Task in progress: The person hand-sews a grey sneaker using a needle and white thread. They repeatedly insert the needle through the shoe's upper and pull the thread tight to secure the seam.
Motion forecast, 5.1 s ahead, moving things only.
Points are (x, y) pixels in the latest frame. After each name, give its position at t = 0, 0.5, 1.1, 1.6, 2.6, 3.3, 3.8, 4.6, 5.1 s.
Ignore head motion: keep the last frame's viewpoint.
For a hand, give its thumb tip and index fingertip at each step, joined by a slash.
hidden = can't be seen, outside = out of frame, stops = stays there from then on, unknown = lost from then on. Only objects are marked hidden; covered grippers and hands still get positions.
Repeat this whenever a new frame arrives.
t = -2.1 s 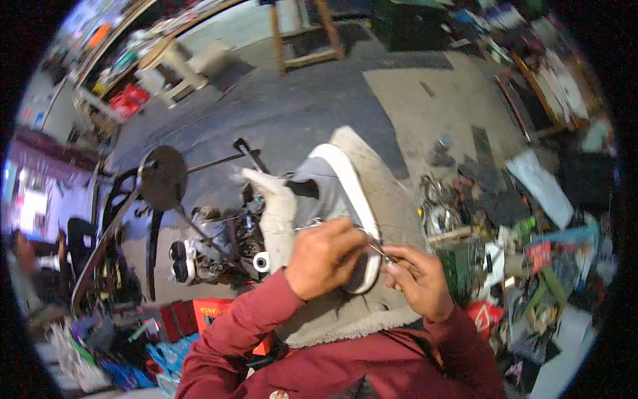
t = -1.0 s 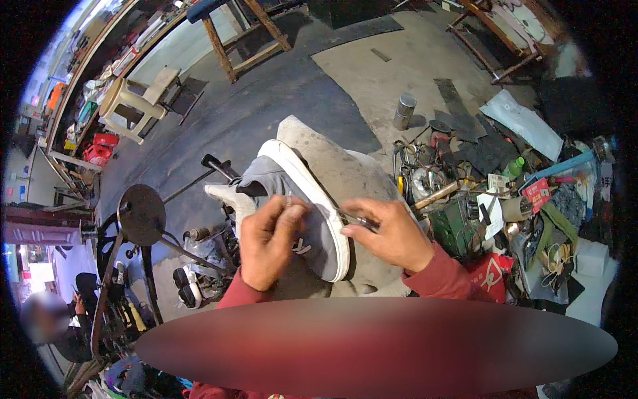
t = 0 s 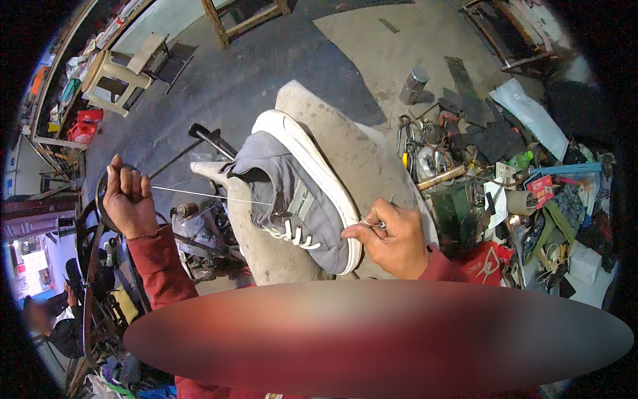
grey sneaker with white sole: (302, 193) (301, 193) (306, 194) (299, 198) (306, 200) (304, 200) (305, 197) (315, 191) (314, 194)
metal sewing awl needle: (374, 224) (372, 223) (373, 224) (447, 173) hidden (370, 223) (379, 226) (378, 223) (384, 219)
left hand: (106, 169)/(117, 157) (142, 184)/(148, 192) (315, 242)/(316, 215) (302, 225)/(306, 211) (325, 246)/(331, 220) (338, 232)/(336, 208) (347, 231)/(339, 208) (354, 225)/(345, 211) (354, 221)/(340, 215)
right hand: (342, 235)/(372, 225) (345, 235)/(370, 223) (349, 241)/(370, 221) (438, 176)/(437, 165) (389, 252)/(368, 225) (386, 232)/(367, 219) (384, 234)/(372, 226) (382, 225)/(375, 217) (378, 227)/(374, 220)

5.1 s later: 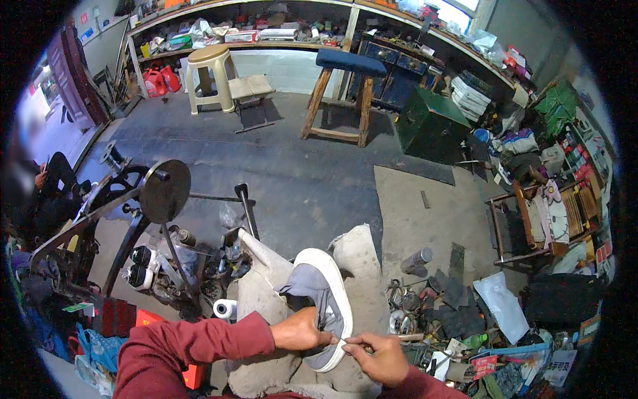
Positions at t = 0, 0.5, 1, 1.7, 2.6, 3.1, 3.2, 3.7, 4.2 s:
grey sneaker with white sole: (321, 306) (323, 335) (326, 330) (330, 332) (319, 326) stops
metal sewing awl needle: (357, 345) (365, 360) (366, 356) (370, 351) (362, 347) (363, 351) (363, 353) (361, 349) (378, 359)
white thread: hidden (269, 297) hidden hidden hidden hidden hidden hidden (359, 358)
left hand: (337, 337)/(326, 329) (345, 360)/(337, 342) (281, 329)/(311, 314) (300, 321)/(304, 313) (335, 334)/(322, 336) (333, 344)/(325, 344) (334, 342)/(314, 341) (328, 342)/(313, 338) (321, 335)/(312, 335)
right hand: (350, 348)/(349, 343) (359, 363)/(356, 359) (359, 360)/(356, 356) (365, 358)/(362, 353) (358, 350)/(355, 347) (355, 352)/(353, 349) (353, 355)/(354, 348) (346, 361)/(362, 350) (366, 367)/(378, 361)

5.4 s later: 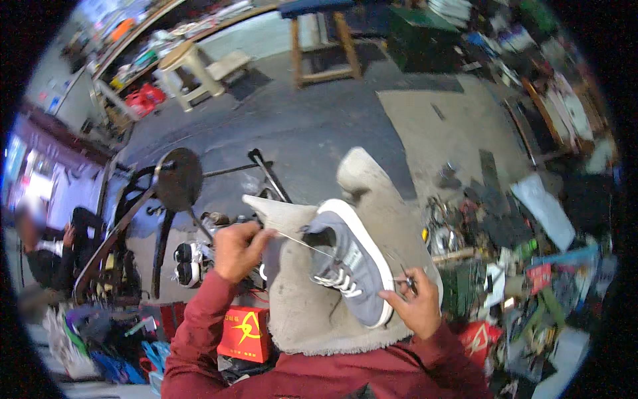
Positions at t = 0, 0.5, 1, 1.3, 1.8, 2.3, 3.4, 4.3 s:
metal sewing awl needle: (408, 280) (408, 299) (397, 284) (444, 274) (468, 277) (412, 286) (399, 290) (396, 294)
white thread: (302, 243) (306, 255) (298, 250) (416, 269) (395, 266) (285, 248) (280, 241) (315, 256)
left hand: (272, 231)/(256, 243) (370, 297)/(375, 288) (360, 275)/(364, 269) (367, 270)/(365, 266) (360, 272)/(357, 268) (343, 266)/(341, 265) (215, 186)/(227, 184) (288, 259)/(284, 240)
right hand: (381, 294)/(402, 280) (398, 304)/(399, 292) (397, 291)/(396, 277) (452, 268)/(443, 264) (480, 254)/(476, 253) (398, 287)/(398, 281) (375, 298)/(398, 298) (373, 306)/(392, 298)

